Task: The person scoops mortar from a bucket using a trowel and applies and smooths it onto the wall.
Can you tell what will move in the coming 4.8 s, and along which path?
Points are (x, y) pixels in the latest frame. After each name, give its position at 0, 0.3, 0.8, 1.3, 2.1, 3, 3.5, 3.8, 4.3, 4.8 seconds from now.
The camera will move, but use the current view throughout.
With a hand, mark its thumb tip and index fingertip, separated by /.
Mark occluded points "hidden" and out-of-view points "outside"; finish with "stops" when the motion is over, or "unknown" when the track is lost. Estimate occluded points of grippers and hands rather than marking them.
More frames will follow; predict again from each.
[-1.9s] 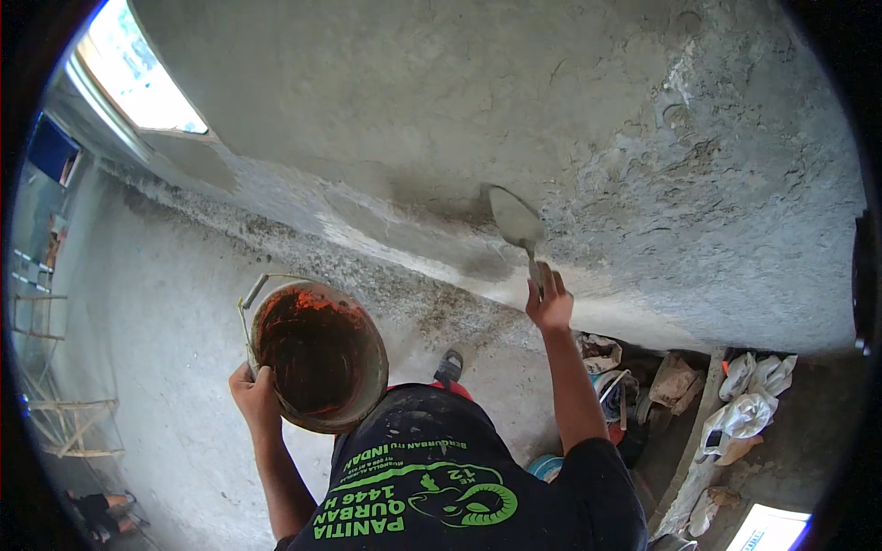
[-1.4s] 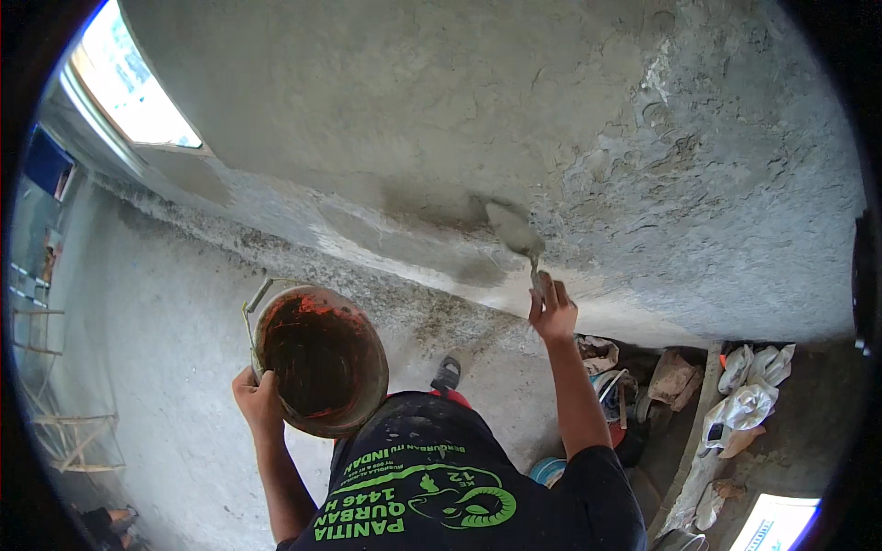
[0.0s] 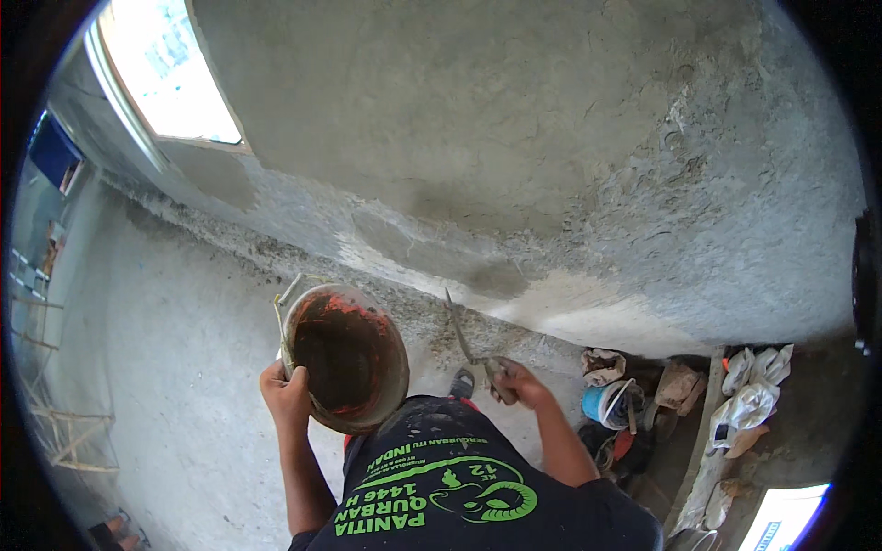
mortar-stained red bucket: (345, 358) (336, 332) (322, 332) (375, 325) (423, 317) (403, 327) (402, 325) (404, 324) (415, 326) (429, 321)
pointed masonry trowel: (466, 350) (382, 352) (370, 355) (413, 349) (571, 294) (576, 236) (586, 240) (554, 325) (477, 344) (467, 343)
left hand: (302, 370)/(305, 375) (300, 349)/(298, 357) (297, 339)/(284, 349) (346, 325)/(334, 329) (374, 317)/(374, 324) (353, 331)/(350, 342) (352, 327)/(349, 339) (355, 329)/(352, 340) (378, 316)/(377, 318) (387, 332)/(379, 338)
right hand: (494, 377)/(490, 366) (430, 366)/(428, 338) (406, 373)/(409, 366) (458, 360)/(454, 367) (575, 328)/(587, 309) (584, 286)/(594, 269) (588, 285)/(598, 270) (554, 352)/(561, 348) (517, 371)/(518, 351) (488, 352)/(490, 344)

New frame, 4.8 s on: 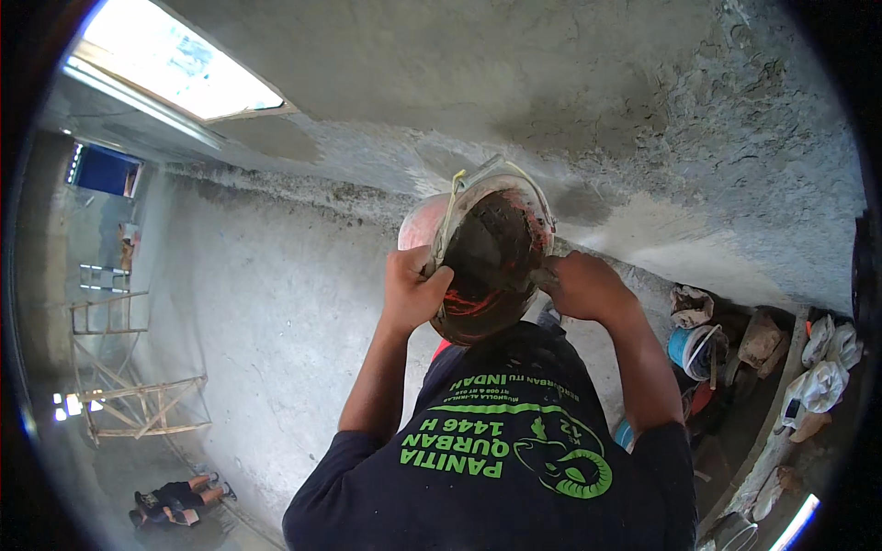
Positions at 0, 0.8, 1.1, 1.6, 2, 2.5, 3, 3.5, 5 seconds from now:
mortar-stained red bucket: (481, 256) (486, 260) (490, 257) (492, 236) (492, 248) (472, 247) (476, 247) (490, 247) (487, 244)
pointed masonry trowel: (528, 278) (519, 289) (511, 293) (545, 292) (626, 266) hidden hidden hidden hidden
left hand: (437, 271)/(428, 278) (452, 267)/(444, 270) (458, 261)/(453, 259) (447, 247)/(438, 253) (441, 245)/(443, 239) (421, 241)/(414, 247) (423, 239)/(413, 247) (438, 239)/(437, 244) (435, 239)/(426, 247)
right hand: (550, 289)/(554, 279) (552, 284)/(549, 284) (551, 280)/(550, 287) (584, 310)/(563, 326) (648, 295)/(610, 296) unknown

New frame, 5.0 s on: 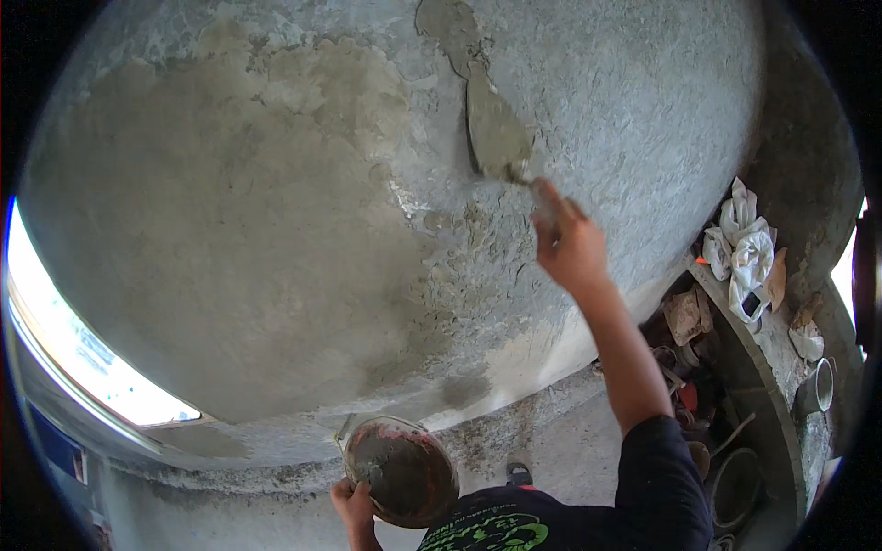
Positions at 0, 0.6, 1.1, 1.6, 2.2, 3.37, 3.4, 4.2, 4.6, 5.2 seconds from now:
mortar-stained red bucket: (401, 471) (396, 467) (420, 467) (454, 463) (421, 448) (402, 473) (403, 474) (406, 475) stops
pointed masonry trowel: (506, 152) (516, 440) (463, 468) (489, 470) (494, 418) (502, 181) (499, 190) (504, 332) (502, 207) (509, 261)
left hand: (364, 487)/(360, 496) (361, 493)/(357, 497) (389, 489)/(386, 499) (426, 481)/(421, 492) (381, 471)/(357, 464) (362, 491)/(353, 502) (363, 491)/(354, 502) (363, 491)/(358, 504) (371, 492)/(363, 503) (369, 499)/(360, 510)
right hand: (543, 227)/(545, 185) (542, 450)/(538, 428) (500, 440)/(493, 434) (511, 456)/(498, 454) (544, 415)/(533, 431) (542, 247)/(545, 212) (539, 258)/(540, 223) (530, 367)/(528, 341) (536, 268)/(533, 239) (525, 310)/(525, 286)

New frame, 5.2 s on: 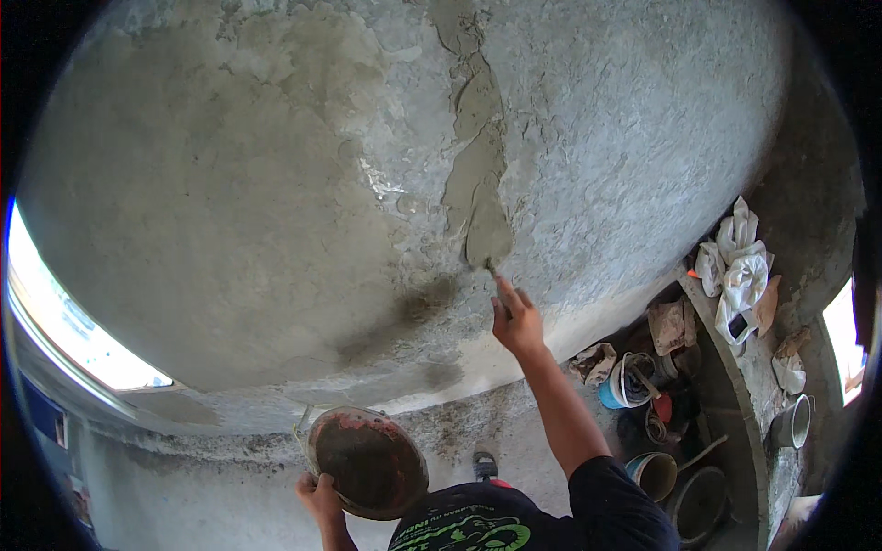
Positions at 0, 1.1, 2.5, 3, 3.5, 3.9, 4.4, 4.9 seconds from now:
mortar-stained red bucket: (367, 463) (363, 455) (350, 467) (335, 487) (316, 491) (329, 482) (350, 482) (367, 494)
pointed masonry trowel: (489, 251) (459, 257) (449, 452) (374, 493) (351, 507) (423, 456) (497, 293) (479, 347)
left hand: (327, 480)/(318, 490) (325, 474)/(317, 482) (311, 482)/(312, 486) (303, 504)/(293, 513) (288, 505)/(283, 510) (293, 497)/(286, 487) (307, 500)/(303, 506) (325, 518)/(327, 526)
right hand: (500, 304)/(503, 279) (496, 304)/(502, 279) (486, 459)/(481, 440) (389, 496)/(397, 488) (386, 506)/(389, 513) (459, 483)/(443, 494) (505, 349)/(511, 326) (500, 378)/(503, 361)

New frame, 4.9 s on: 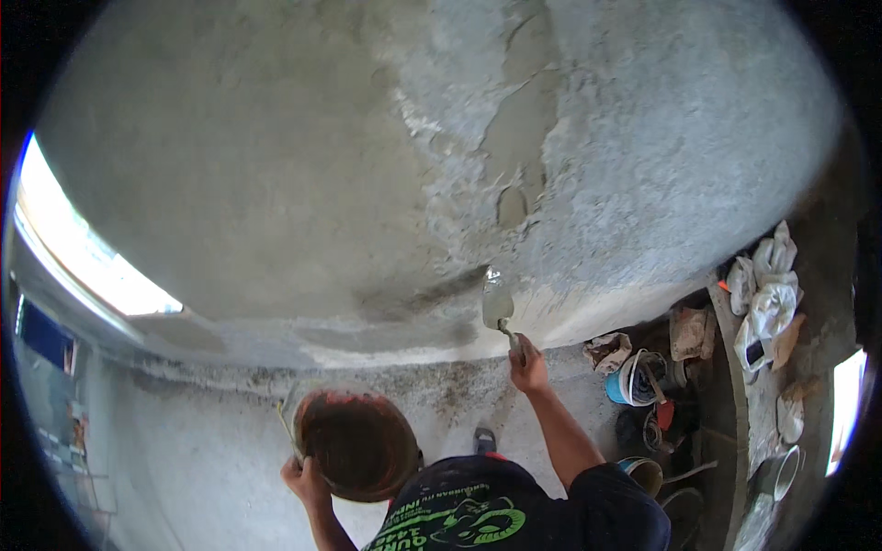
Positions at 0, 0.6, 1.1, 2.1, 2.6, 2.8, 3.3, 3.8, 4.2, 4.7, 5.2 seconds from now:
mortar-stained red bucket: (357, 444) (351, 438) (350, 444) (354, 447) (353, 442) (352, 440) (369, 416) (359, 418) (348, 425) (355, 446) (367, 453)
pointed masonry trowel: (499, 311) (482, 297) (499, 330) (519, 267) (522, 412) (514, 426) (417, 422) (390, 454) (448, 383) (527, 280) (512, 321)
left hand: (311, 462)/(311, 470) (311, 458)/(313, 464) (307, 461)/(309, 468) (310, 465)/(310, 473) (312, 461)/(312, 470) (314, 455)/(314, 464) (326, 437)/(323, 441) (328, 429)/(313, 439) (307, 442)/(302, 452) (316, 464)/(316, 470) (327, 467)/(327, 474)
right hand: (514, 347)/(521, 330) (500, 333)/(507, 314) (506, 364)/(515, 350) (518, 315)/(530, 297) (522, 430)/(529, 432) (526, 452)/(533, 441) (440, 424)/(445, 412) (434, 452)/(441, 455) (484, 414)/(468, 419) (527, 329)/(539, 311) (523, 352)/(533, 336)

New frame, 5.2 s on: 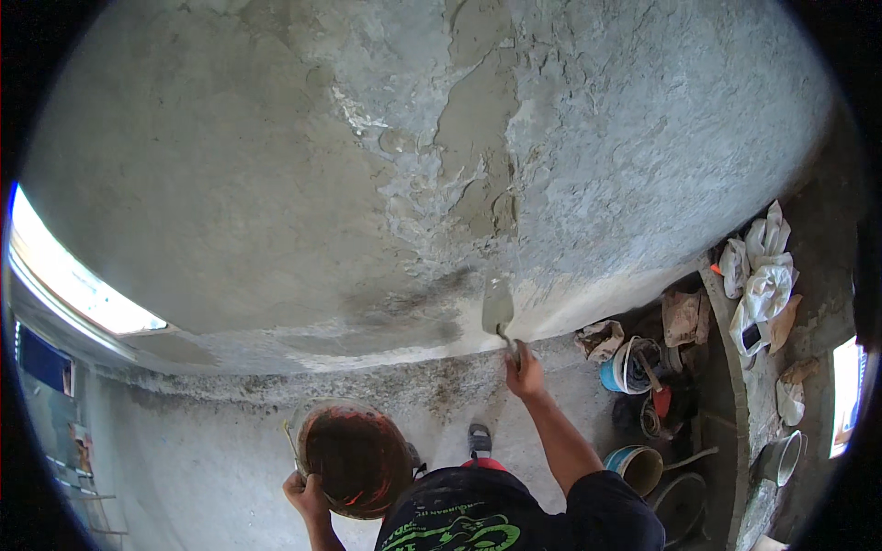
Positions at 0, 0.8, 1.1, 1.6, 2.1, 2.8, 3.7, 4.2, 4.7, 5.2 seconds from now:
mortar-stained red bucket: (354, 460) (355, 464) (361, 458) (355, 424) (353, 410) (362, 411) (363, 468) (353, 468) (371, 458) (370, 458)
pointed masonry trowel: (499, 317) (496, 272) (510, 361) (495, 413) (403, 424) (397, 453) (495, 283) (504, 295) (496, 304) (514, 417)
left hand: (316, 475)/(316, 483) (316, 480)/(317, 486) (316, 474)/(314, 482) (312, 435)/(314, 432) (297, 418)/(292, 421) (309, 402)/(299, 406) (318, 481)/(319, 488) (313, 487)/(315, 494) (324, 478)/(327, 482) (327, 472)/(327, 483)
right hand: (511, 349)/(522, 331) (498, 311)/(508, 297) (502, 392)/(508, 384) (514, 438)/(515, 442) (440, 428)/(450, 414) (449, 446)/(441, 472) (500, 325)/(510, 308) (510, 338)/(517, 324) (503, 338)/(510, 324) (517, 435)/(524, 429)

